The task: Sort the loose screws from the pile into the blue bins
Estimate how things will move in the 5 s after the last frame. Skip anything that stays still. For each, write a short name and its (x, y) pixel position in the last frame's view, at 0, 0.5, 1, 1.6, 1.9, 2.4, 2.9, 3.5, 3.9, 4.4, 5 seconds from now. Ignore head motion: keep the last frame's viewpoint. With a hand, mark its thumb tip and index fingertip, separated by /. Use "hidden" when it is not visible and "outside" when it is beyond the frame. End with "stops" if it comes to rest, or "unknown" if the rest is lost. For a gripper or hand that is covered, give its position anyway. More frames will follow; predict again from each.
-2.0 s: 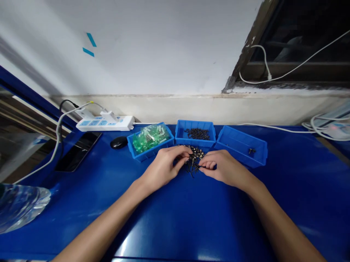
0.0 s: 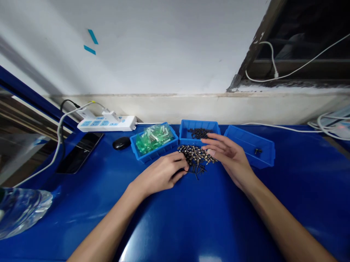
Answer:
silver screw: hidden hidden hidden hidden hidden (199, 162) (199, 160) (242, 144) stops
left hand: (187, 170)/(189, 173) (191, 165)/(191, 164) (193, 168)/(195, 167) (192, 168)/(194, 167) (192, 167)/(192, 167) (192, 167)/(192, 167) (192, 167)/(192, 167) (192, 172)/(192, 174) (192, 170)/(191, 173) (192, 170)/(192, 172) (201, 186)/(196, 174)
right hand: (207, 150)/(205, 135) (196, 166)/(192, 164) (201, 161)/(195, 156) (200, 160)/(195, 157) (199, 162)/(194, 158) (200, 165)/(194, 161) (202, 163)/(195, 161) (207, 157)/(200, 156) (204, 162)/(199, 162) (203, 161)/(202, 158) (211, 155)/(206, 152)

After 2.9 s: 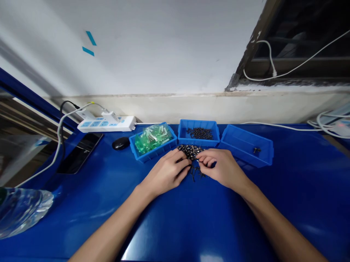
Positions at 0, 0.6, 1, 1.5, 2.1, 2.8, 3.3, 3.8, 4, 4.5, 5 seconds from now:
silver screw: (197, 159) (240, 143) (240, 143) (240, 143) (240, 143) (240, 143) (240, 143) (240, 143) (240, 143) hidden hidden
silver screw: hidden hidden hidden hidden (207, 155) (213, 147) hidden hidden hidden hidden hidden
left hand: (190, 166)/(191, 167) (191, 172)/(191, 173) (191, 170)/(190, 172) (190, 170)/(190, 172) (199, 185)/(195, 173) (197, 176)/(195, 170) (195, 172)/(194, 172) (195, 172)/(194, 173) (195, 172)/(195, 172) (189, 173)/(192, 175) (189, 164)/(191, 168)
right hand: (201, 163)/(194, 161) (205, 156)/(199, 155) (203, 161)/(197, 162) (201, 161)/(201, 157) (210, 154)/(205, 152) (217, 148)/(213, 147) (212, 163)/(201, 162) (214, 162)/(209, 167) (213, 161)/(209, 167) (233, 136)/(229, 136) (199, 160)/(194, 153)

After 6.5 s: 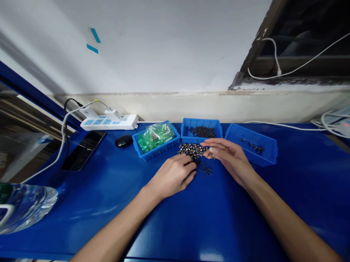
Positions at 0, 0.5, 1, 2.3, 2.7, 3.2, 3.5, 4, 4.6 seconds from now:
left hand: (195, 171)/(194, 172) (193, 167)/(193, 171) (192, 162)/(199, 163) (191, 167)/(195, 169) (187, 164)/(194, 165) (194, 160)/(195, 158) (195, 162)/(194, 161) (201, 180)/(209, 172) (193, 165)/(197, 164)
right hand: (209, 148)/(205, 141) (209, 149)/(206, 142) (208, 149)/(204, 144) (210, 148)/(206, 135) (209, 150)/(206, 140) (200, 163)/(195, 156) (200, 167)/(197, 163) (209, 149)/(210, 127) (206, 151)/(204, 142)

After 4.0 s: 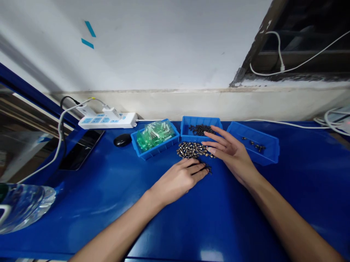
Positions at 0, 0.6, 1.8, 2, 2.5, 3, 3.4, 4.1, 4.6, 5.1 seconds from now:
left hand: (201, 179)/(210, 171) (192, 164)/(196, 163) (182, 164)/(187, 163) (185, 163)/(190, 163) (195, 167)/(196, 166) (193, 161)/(195, 164) (196, 167)/(196, 162) (192, 159)/(193, 162) (198, 168)/(195, 163) (194, 170)/(195, 171)
right hand: (209, 148)/(210, 125) (206, 150)/(204, 140) (209, 169)/(202, 162) (211, 165)/(204, 161) (207, 154)/(209, 151) (203, 155)/(199, 151) (200, 161)/(198, 160) (203, 154)/(200, 149) (202, 159)/(200, 157) (211, 144)/(210, 136)

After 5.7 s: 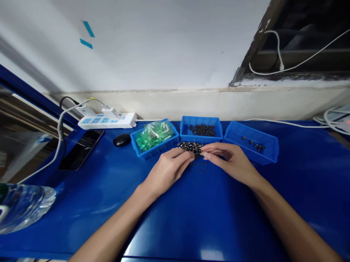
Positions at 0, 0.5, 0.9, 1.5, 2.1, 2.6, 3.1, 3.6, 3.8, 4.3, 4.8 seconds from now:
left hand: (193, 159)/(196, 160) (194, 161)/(195, 160) (192, 166)/(189, 170) (190, 162)/(196, 162) (194, 158)/(194, 156) (196, 161)/(194, 159) (193, 162)/(193, 164) (197, 163)/(196, 161) (197, 166)/(202, 158) (193, 163)/(193, 162) (193, 158)/(194, 158)
right hand: (203, 154)/(200, 150) (201, 159)/(199, 157) (210, 145)/(207, 134) (209, 145)/(207, 140) (198, 163)/(197, 156) (200, 159)/(199, 156) (205, 151)/(202, 140) (201, 158)/(199, 157) (211, 146)/(209, 130) (205, 150)/(203, 142) (199, 162)/(194, 159)

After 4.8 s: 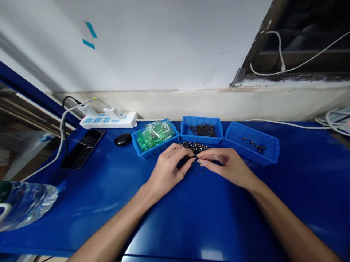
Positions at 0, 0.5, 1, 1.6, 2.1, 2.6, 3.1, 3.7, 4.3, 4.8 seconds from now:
left hand: (194, 158)/(194, 158) (196, 172)/(203, 170) (195, 168)/(197, 169) (194, 165)/(198, 166) (192, 158)/(197, 156) (196, 174)/(200, 173) (193, 161)/(200, 160) (196, 163)/(197, 160) (192, 162)/(197, 163) (181, 149)/(185, 149)
right hand: (199, 162)/(194, 159) (210, 147)/(209, 130) (209, 148)/(208, 134) (210, 149)/(209, 135) (198, 165)/(193, 160) (208, 149)/(211, 127) (202, 156)/(199, 149) (200, 163)/(198, 160) (208, 146)/(206, 137) (206, 171)/(197, 169)

